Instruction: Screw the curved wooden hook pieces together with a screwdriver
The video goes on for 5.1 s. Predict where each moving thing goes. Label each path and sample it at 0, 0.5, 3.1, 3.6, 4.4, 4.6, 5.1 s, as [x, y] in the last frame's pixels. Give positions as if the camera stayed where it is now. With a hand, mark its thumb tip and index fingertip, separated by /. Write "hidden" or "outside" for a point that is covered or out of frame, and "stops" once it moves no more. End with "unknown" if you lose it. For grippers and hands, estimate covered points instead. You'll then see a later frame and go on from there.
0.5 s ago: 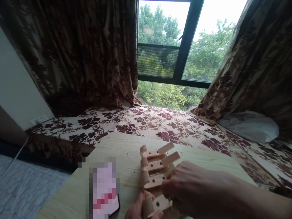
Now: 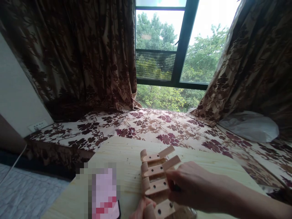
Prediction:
small black-handled screwdriver: [176, 187] hidden [158, 188] [157, 192] hidden hidden hidden
right hand: [180, 195]/[178, 195] [182, 197]/[186, 203] [164, 183]/[169, 194] [160, 183]/[166, 195] [163, 191]/[167, 202] [158, 195]/[162, 201] [160, 196]/[166, 211]

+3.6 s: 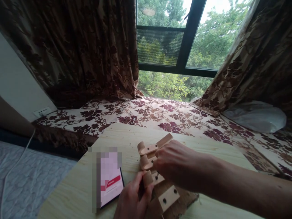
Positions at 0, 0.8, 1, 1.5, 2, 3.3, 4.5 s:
small black-handled screwdriver: [157, 174] hidden hidden hidden [171, 167] hidden [171, 168]
right hand: [161, 166]/[167, 176] [163, 173]/[167, 182] [159, 176]/[162, 181] [160, 177]/[166, 190] [176, 167]/[175, 171] [171, 169]/[174, 178] [174, 166]/[178, 172]

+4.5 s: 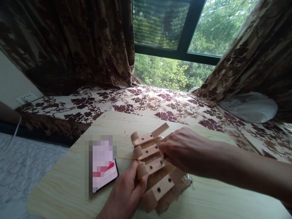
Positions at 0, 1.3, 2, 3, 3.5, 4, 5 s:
small black-handled screwdriver: [166, 156] hidden hidden [169, 152] hidden hidden [162, 161]
left hand: [147, 172]/[145, 174] [146, 174]/[145, 174] [144, 176]/[144, 180] [145, 175]/[145, 176] [144, 176]/[143, 180] [144, 174]/[145, 175] [144, 175]/[144, 177]
right hand: [169, 155]/[172, 160] [168, 156]/[173, 165] [169, 166]/[177, 175] [169, 155]/[167, 158] [169, 158]/[172, 167] [169, 168]/[173, 176] [170, 164]/[163, 167]

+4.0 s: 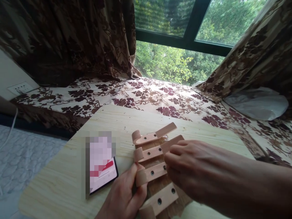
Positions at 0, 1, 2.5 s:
wooden rack with four curved hooks: [160, 172] [160, 170] [162, 180]
small black-handled screwdriver: hidden [168, 165] [175, 154]
left hand: [146, 177]/[147, 177] [146, 178]/[146, 179] [131, 169]/[130, 153]
right hand: [176, 174]/[181, 183] [178, 169]/[170, 173] [179, 155]/[178, 159]

